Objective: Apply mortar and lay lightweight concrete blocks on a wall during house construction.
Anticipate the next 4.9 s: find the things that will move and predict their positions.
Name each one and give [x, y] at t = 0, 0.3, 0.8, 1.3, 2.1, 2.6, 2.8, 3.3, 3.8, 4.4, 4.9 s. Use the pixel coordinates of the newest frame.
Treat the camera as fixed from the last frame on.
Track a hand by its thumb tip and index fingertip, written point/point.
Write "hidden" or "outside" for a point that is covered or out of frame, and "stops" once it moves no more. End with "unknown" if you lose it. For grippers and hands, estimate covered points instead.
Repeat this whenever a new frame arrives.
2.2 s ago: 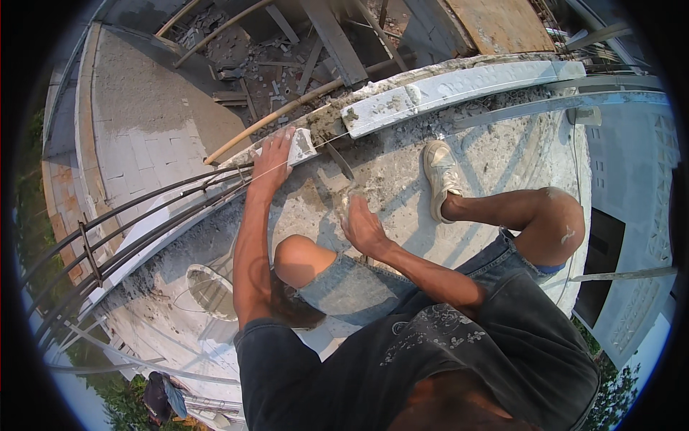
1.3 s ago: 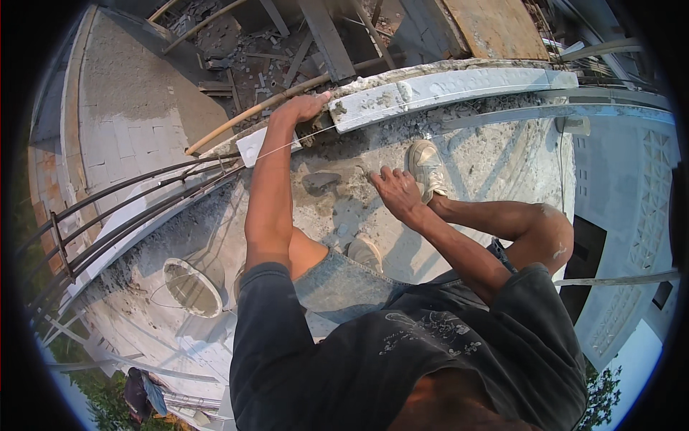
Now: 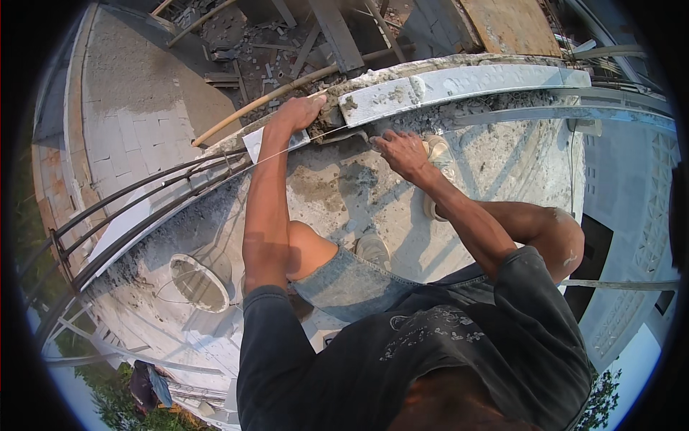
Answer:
trowel with wooden handle: [355, 135] [365, 131] [362, 162] [397, 162] [364, 140] [371, 147] [362, 183] [326, 179] [371, 189] [373, 168] [289, 258]
orange mortar-stained bucket: [297, 306] [297, 306] [297, 306] [297, 306] [297, 306] [297, 306] [297, 306] [297, 306] [297, 306] [297, 306] [285, 329]
left hand: [324, 95]/[308, 107] [324, 97]/[310, 110] [325, 99]/[310, 115] [328, 101]/[312, 117] [321, 105]/[304, 119] [320, 106]/[302, 123] [318, 101]/[304, 117] [314, 100]/[305, 110] [304, 105]/[296, 95] [262, 309]/[241, 323] [261, 287]/[257, 284]
right hand: [388, 149]/[376, 139] [399, 159]/[392, 140] [382, 200]/[384, 180] [414, 202]/[416, 185] [397, 156]/[388, 149] [393, 185]/[394, 169] [374, 206]/[377, 209] [344, 180]/[337, 192] [387, 213]/[394, 202] [402, 191]/[393, 172] [332, 256]/[314, 246]

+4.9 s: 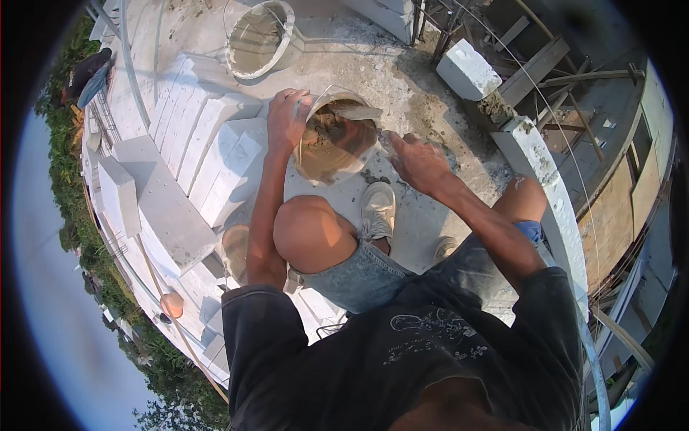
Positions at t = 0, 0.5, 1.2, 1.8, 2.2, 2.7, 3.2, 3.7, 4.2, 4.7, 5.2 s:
trowel with wooden handle: [368, 116] [341, 130] [321, 143] [339, 118] [343, 111] [354, 133] [352, 137] [334, 157] [342, 167] [329, 162] [369, 178]
orange mortar-stained bucket: [335, 137] [330, 130] [338, 129] [340, 125] [340, 125] [350, 121] [355, 125] [346, 124] [280, 187] [266, 385] [292, 387]
left hand: [312, 100]/[308, 95] [301, 93]/[303, 87] [314, 86]/[316, 85] [319, 82]/[318, 82] [319, 84]/[317, 84] [332, 77]/[330, 71] [353, 95]/[351, 86] [330, 94]/[326, 86] [246, 191]/[246, 180] [293, 402]/[286, 393] [295, 395]/[302, 390]
right hand: [394, 160]/[392, 137] [374, 163]/[365, 147] [351, 173]/[342, 158] [366, 164]/[355, 148] [362, 166]/[358, 149] [366, 163]/[363, 148] [367, 164]/[365, 155] [356, 168]/[355, 160] [381, 180]/[372, 171] [382, 176]/[368, 162] [413, 197]/[403, 180]

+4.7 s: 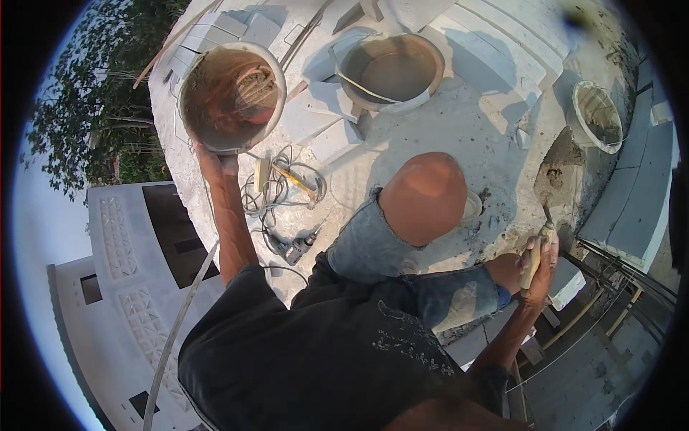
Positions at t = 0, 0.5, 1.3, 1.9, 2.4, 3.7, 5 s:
trowel with wooden handle: [552, 194] [532, 223] [517, 361] [497, 366] [520, 328] [478, 322] [451, 319]
orange mortar-stained bucket: [233, 99] [208, 130] [261, 74] stops
left hand: [216, 142]/[224, 128] [204, 135]/[209, 141] [408, 186]/[416, 170] [398, 215]/[386, 160] [380, 203]/[383, 166] [362, 168]/[363, 143] [357, 175]/[358, 148]
right hand: [547, 241]/[547, 224] [525, 263]/[527, 248] [503, 359]/[513, 362] [488, 358]/[496, 365] [504, 318]/[506, 325] [451, 320]/[467, 324] [436, 321]/[436, 320]

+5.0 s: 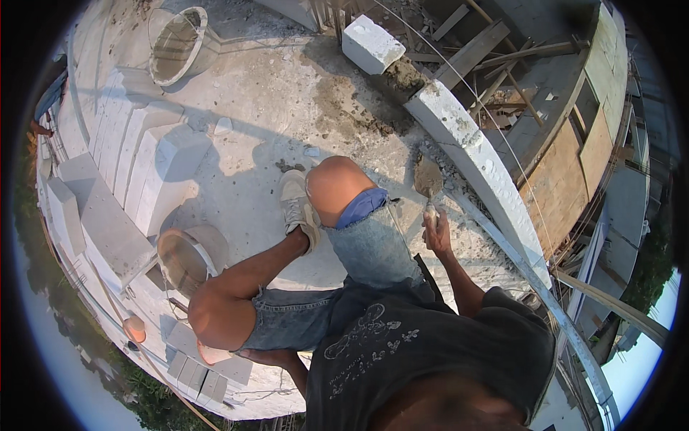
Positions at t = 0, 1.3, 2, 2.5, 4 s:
trowel with wooden handle: [428, 187] [245, 54] outside [263, 91] [393, 130]
white mortar bucket: [183, 46] [183, 46] [183, 46] [183, 46] [323, 162]
left hand: [238, 352]/[230, 333] [255, 358]/[244, 343] [168, 358]/[161, 348] [136, 155]/[120, 150] [155, 146]/[142, 149]
right hand: [426, 211]/[430, 204] [390, 57]/[321, 51] [258, 117]/[276, 25] [275, 137]/[284, 114] [357, 174]/[379, 163]

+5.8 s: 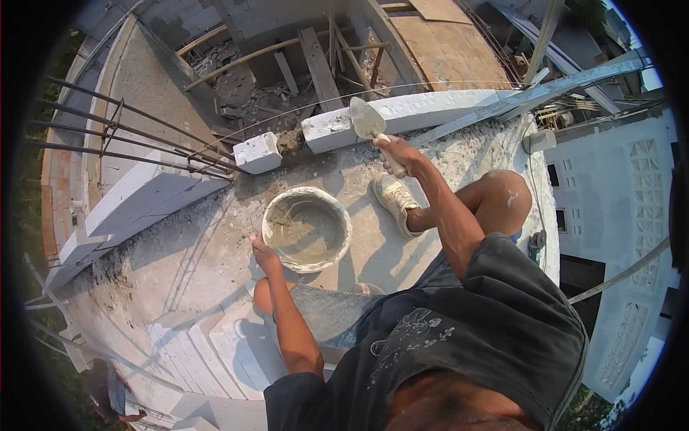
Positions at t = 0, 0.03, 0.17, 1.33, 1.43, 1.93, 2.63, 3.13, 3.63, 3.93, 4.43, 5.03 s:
trowel with wooden handle: [372, 128] [373, 125] [380, 123] [374, 130] [362, 129] [376, 137] [358, 137] [330, 175] [299, 225] [318, 219] [314, 211] [319, 232]
left hand: [251, 237]/[257, 234] [251, 236]/[258, 234] [251, 235]/[256, 235] [250, 230]/[252, 230] [249, 231]/[251, 230] [250, 233]/[255, 232] [254, 236]/[257, 236] [263, 233]/[258, 231] [264, 230]/[272, 237] [264, 225]/[274, 233] [271, 227]/[276, 230] [278, 224]/[279, 222]
right hand: [382, 133]/[385, 136] [380, 133]/[382, 135] [377, 132]/[381, 135] [370, 141]/[372, 143] [359, 148]/[360, 149] [371, 146]/[373, 150] [338, 151]/[343, 156] [346, 205]/[348, 192] [333, 240]/[321, 233] [347, 236]/[339, 230] [350, 230]/[340, 221] [344, 245]/[338, 238]

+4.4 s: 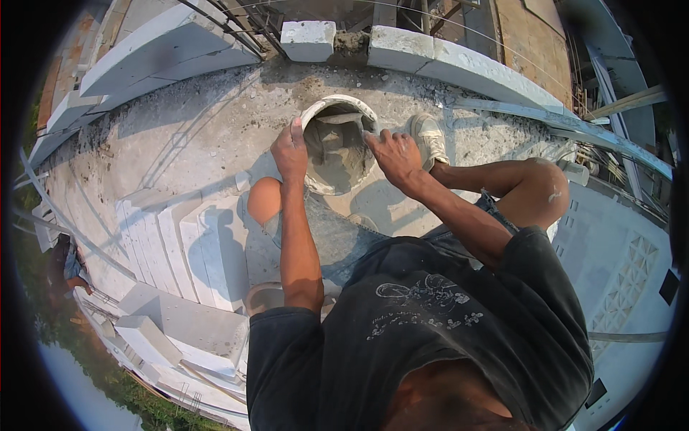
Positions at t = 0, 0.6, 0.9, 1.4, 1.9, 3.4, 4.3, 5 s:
trowel with wooden handle: [351, 120] [344, 144] [344, 168] [345, 132] [346, 162] [345, 40] [375, 43] [351, 149]
white mortar bucket: [336, 144] [332, 141] [328, 141] [325, 143] [326, 143] [322, 125] [321, 125] [341, 132]
left hand: [297, 119]/[299, 124] [306, 118]/[306, 117] [298, 119]/[300, 118] [292, 119]/[296, 123] [293, 118]/[297, 121] [262, 124]/[275, 126] [262, 122]/[275, 123] [303, 109]/[308, 111]
right hand: [381, 155]/[374, 142] [366, 168]/[362, 158] [367, 185]/[359, 167] [372, 151]/[364, 137] [382, 179]/[371, 171] [382, 64]/[382, 53] [400, 69]/[403, 60] [373, 167]/[371, 146]

